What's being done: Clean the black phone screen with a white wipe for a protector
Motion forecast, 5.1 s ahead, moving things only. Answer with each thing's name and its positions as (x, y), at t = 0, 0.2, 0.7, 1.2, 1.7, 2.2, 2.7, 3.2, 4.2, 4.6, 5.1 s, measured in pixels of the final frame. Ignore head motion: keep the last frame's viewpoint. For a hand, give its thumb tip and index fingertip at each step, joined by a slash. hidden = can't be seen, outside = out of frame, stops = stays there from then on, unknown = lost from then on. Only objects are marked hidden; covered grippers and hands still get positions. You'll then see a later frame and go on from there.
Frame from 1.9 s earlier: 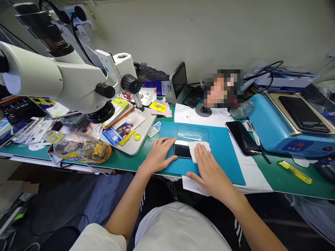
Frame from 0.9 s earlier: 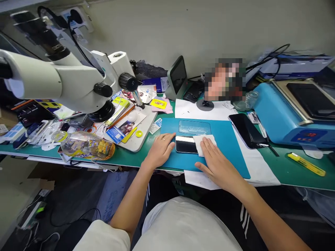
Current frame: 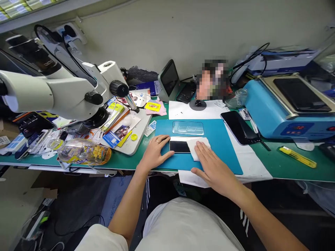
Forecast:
white wipe: (198, 146) (199, 141) (197, 139) (191, 142) (189, 145) (178, 143) (176, 142) (175, 148) (191, 141) (181, 140) (203, 147)
left hand: (173, 150)/(172, 137) (174, 151)/(173, 138) (174, 151)/(173, 137) (174, 151)/(172, 138) (173, 151)/(173, 138) (174, 153)/(171, 137) (171, 147)/(171, 136) (164, 144)/(168, 133) (167, 144)/(171, 137) stops
right hand: (190, 168)/(193, 143) (192, 159)/(197, 136) (188, 159)/(194, 137) (185, 161)/(186, 140) (178, 161)/(184, 142) (171, 162)/(174, 143) (169, 162)/(169, 143) (168, 165)/(169, 146) (178, 161)/(185, 139) (173, 157)/(178, 136) (195, 162)/(199, 142)

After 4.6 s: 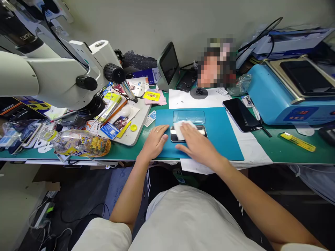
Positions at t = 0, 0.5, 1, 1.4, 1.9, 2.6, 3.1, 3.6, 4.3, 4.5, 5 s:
white wipe: (183, 129) (204, 133) (202, 137) (191, 131) (187, 130) (175, 135) (192, 127) (193, 128) (227, 133) (231, 130) (231, 130)
left hand: (168, 134)/(170, 126) (169, 133)/(172, 125) (169, 133)/(171, 126) (168, 134)/(171, 126) (168, 134)/(171, 126) (168, 134)/(172, 125) (172, 136)/(172, 127) (175, 141)/(174, 128) stops
right hand: (175, 147)/(180, 126) (198, 150)/(201, 131) (198, 155)/(202, 136) (183, 149)/(186, 128) (177, 149)/(183, 128) (167, 155)/(169, 133) (183, 147)/(187, 126) (188, 144)/(189, 126) (223, 137)/(219, 123) (204, 119)/(203, 111) (196, 110)/(202, 113)

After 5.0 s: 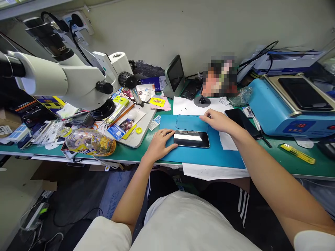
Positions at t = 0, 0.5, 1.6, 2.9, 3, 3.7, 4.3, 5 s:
clear screen protector: (192, 123) (191, 135) (192, 137) stops
left hand: (177, 143)/(176, 132) (181, 142)/(178, 125) (181, 145)/(180, 130) stops
right hand: (199, 117)/(204, 120) (202, 141)/(198, 133) (203, 146)/(198, 135) (205, 147)/(198, 139) (205, 147)/(198, 139) (204, 147)/(199, 132) stops

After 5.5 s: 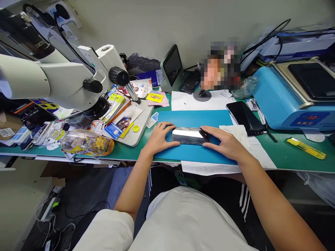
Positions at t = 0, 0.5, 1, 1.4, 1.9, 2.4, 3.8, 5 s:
white wipe: (234, 133) (234, 133) (234, 133) (230, 134) (204, 135) (181, 132) (198, 137) (205, 133)
right hand: (204, 143)/(200, 126) (204, 144)/(200, 127) (217, 135)/(213, 126) (229, 136)/(226, 138) (208, 139)/(204, 141) (182, 141)/(173, 139) (202, 146)/(190, 142) (192, 152)/(195, 130)

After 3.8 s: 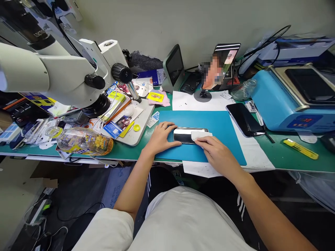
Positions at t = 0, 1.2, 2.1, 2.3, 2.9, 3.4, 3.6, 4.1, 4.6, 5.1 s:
white wipe: (201, 137) (208, 133) (192, 129) (206, 130) (195, 130) (206, 132) (211, 143) (209, 140) (208, 139) (208, 137)
right hand: (203, 147)/(192, 142) (193, 152)/(197, 130) (183, 149)/(182, 129) (196, 151)/(196, 130) (181, 145)/(182, 128) (196, 148)/(197, 131) (198, 157)/(200, 137) (196, 153)/(201, 136) (192, 150)/(199, 136) (193, 147)/(201, 136)

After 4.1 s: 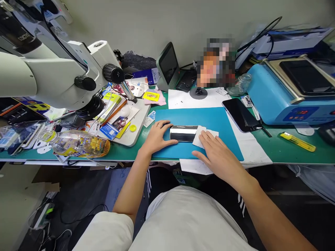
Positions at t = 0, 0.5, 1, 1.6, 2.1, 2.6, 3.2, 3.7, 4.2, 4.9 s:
white wipe: (204, 137) (203, 136) (203, 134) (192, 135) (192, 133) (178, 130) (175, 128) (192, 140) (198, 131) (220, 135)
right hand: (193, 151)/(197, 134) (188, 148)/(196, 134) (190, 145)/(197, 133) (184, 145)/(184, 134) (182, 145)/(184, 131) (170, 144)/(170, 130) (166, 148)/(166, 130) (194, 147)/(187, 138) (193, 143)/(193, 128) (211, 135)/(205, 127)

